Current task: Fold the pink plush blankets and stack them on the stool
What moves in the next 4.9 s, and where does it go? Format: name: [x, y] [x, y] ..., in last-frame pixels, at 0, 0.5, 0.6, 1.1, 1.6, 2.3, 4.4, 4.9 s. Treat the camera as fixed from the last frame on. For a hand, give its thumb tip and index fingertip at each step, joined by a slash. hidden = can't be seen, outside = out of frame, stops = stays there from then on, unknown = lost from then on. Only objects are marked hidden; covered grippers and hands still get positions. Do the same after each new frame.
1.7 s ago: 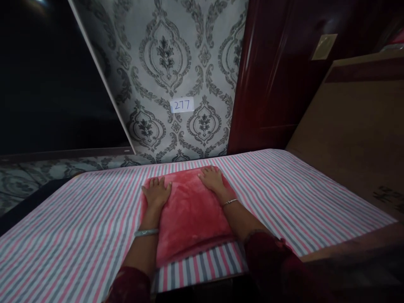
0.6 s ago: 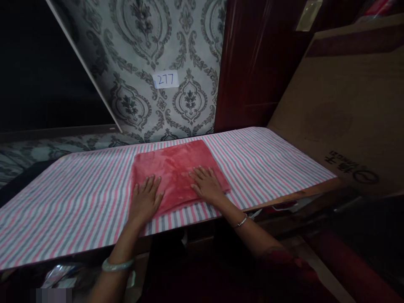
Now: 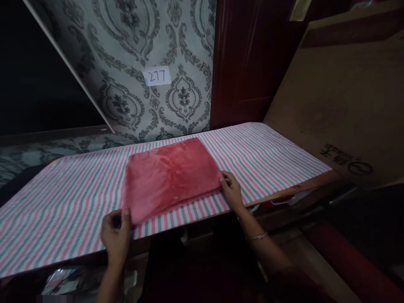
right hand: [221, 177]/[218, 174] [219, 179]/[209, 176] [218, 178]/[209, 174] [216, 177]/[210, 170] [214, 177]/[211, 176] [218, 175]/[214, 173] [191, 139]/[193, 143] [194, 147]/[196, 147]

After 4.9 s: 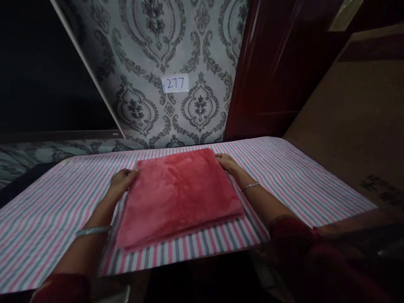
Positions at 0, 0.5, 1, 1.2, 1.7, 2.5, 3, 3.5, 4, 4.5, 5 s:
pink plush blanket: [179, 194] [180, 193] [181, 196] [182, 196] [183, 194] [180, 187] [179, 186] [178, 188] [180, 187] [179, 187] [182, 185]
left hand: [140, 170]/[136, 177] [140, 200]/[137, 205] [135, 240]/[133, 233] [135, 241]/[134, 235] [135, 247]/[130, 222] [162, 183]/[162, 168] [174, 202]/[176, 193] stops
right hand: [208, 161]/[210, 161] [219, 176]/[221, 178] [234, 204]/[230, 199] [237, 200]/[233, 197] [239, 212]/[235, 187] [205, 174]/[201, 161] [226, 186]/[226, 187] [226, 191]/[222, 185] [224, 190]/[221, 188] [219, 188]/[218, 182] [230, 206]/[224, 203]

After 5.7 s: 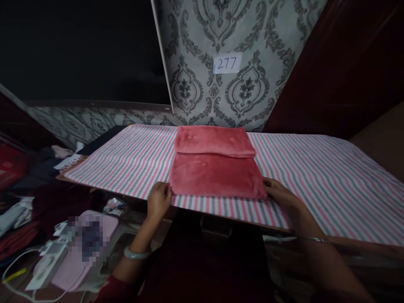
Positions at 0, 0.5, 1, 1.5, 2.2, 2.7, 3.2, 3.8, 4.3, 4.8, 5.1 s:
left hand: [171, 187]/[172, 187] [164, 182]/[161, 184] [178, 156]/[177, 159] [181, 144]/[179, 145] [179, 147]/[177, 149] [173, 163]/[173, 164] [167, 178]/[164, 182] [195, 169]/[193, 156] [178, 156]/[174, 148] [187, 122]/[183, 121] [186, 121]/[183, 114]
right hand: [254, 188]/[247, 183] [260, 189]/[255, 186] [246, 164]/[244, 155] [236, 143]/[237, 145] [238, 151]/[241, 145] [254, 165]/[252, 160] [256, 187]/[254, 185] [226, 173]/[227, 159] [226, 176]/[227, 163] [228, 172]/[227, 160] [230, 157]/[228, 152]

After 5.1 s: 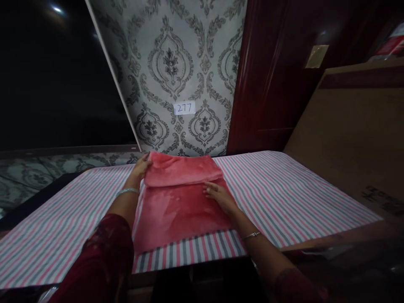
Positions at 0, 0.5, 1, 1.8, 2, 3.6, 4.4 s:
left hand: [157, 160]/[153, 153] [135, 214]/[138, 204] [152, 205]/[153, 196] [153, 236]/[156, 218] [153, 235]/[158, 219] [144, 188]/[142, 183] [151, 212]/[144, 208]
right hand: [206, 189]/[203, 183] [216, 185]/[207, 188] [218, 178]/[204, 178] [213, 180]/[212, 162] [200, 174]/[199, 156] [227, 180]/[229, 180] [232, 205]/[231, 205]

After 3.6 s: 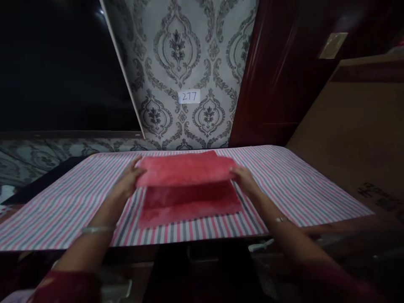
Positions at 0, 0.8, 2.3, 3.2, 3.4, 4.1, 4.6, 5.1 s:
left hand: [148, 171]/[146, 166] [154, 193]/[147, 189] [183, 170]/[178, 163] [166, 164]/[162, 162] [165, 163]/[159, 164] [196, 201]/[192, 186] [174, 210]/[167, 195] [156, 216]/[154, 202]
right hand: [227, 167]/[229, 167] [230, 190]/[229, 191] [195, 171]/[198, 163] [203, 162]/[205, 159] [203, 162]/[205, 158] [198, 186]/[197, 175] [217, 194]/[216, 184] [225, 201]/[225, 186]

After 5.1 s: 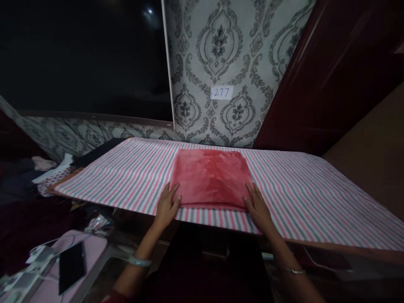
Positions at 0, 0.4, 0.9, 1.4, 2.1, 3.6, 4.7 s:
pink plush blanket: [211, 177] [210, 176] [210, 173] [220, 166] [217, 182] stops
left hand: [179, 197]/[178, 185] [170, 201]/[178, 185] [173, 189]/[176, 180] [176, 110]/[173, 113] [171, 188]/[170, 189] [170, 195]/[167, 196] unknown
right hand: [245, 198]/[246, 185] [253, 208]/[246, 185] [255, 198]/[247, 184] [295, 126]/[293, 117] [273, 204]/[268, 203] [271, 216]/[269, 217] [263, 220]/[265, 218]

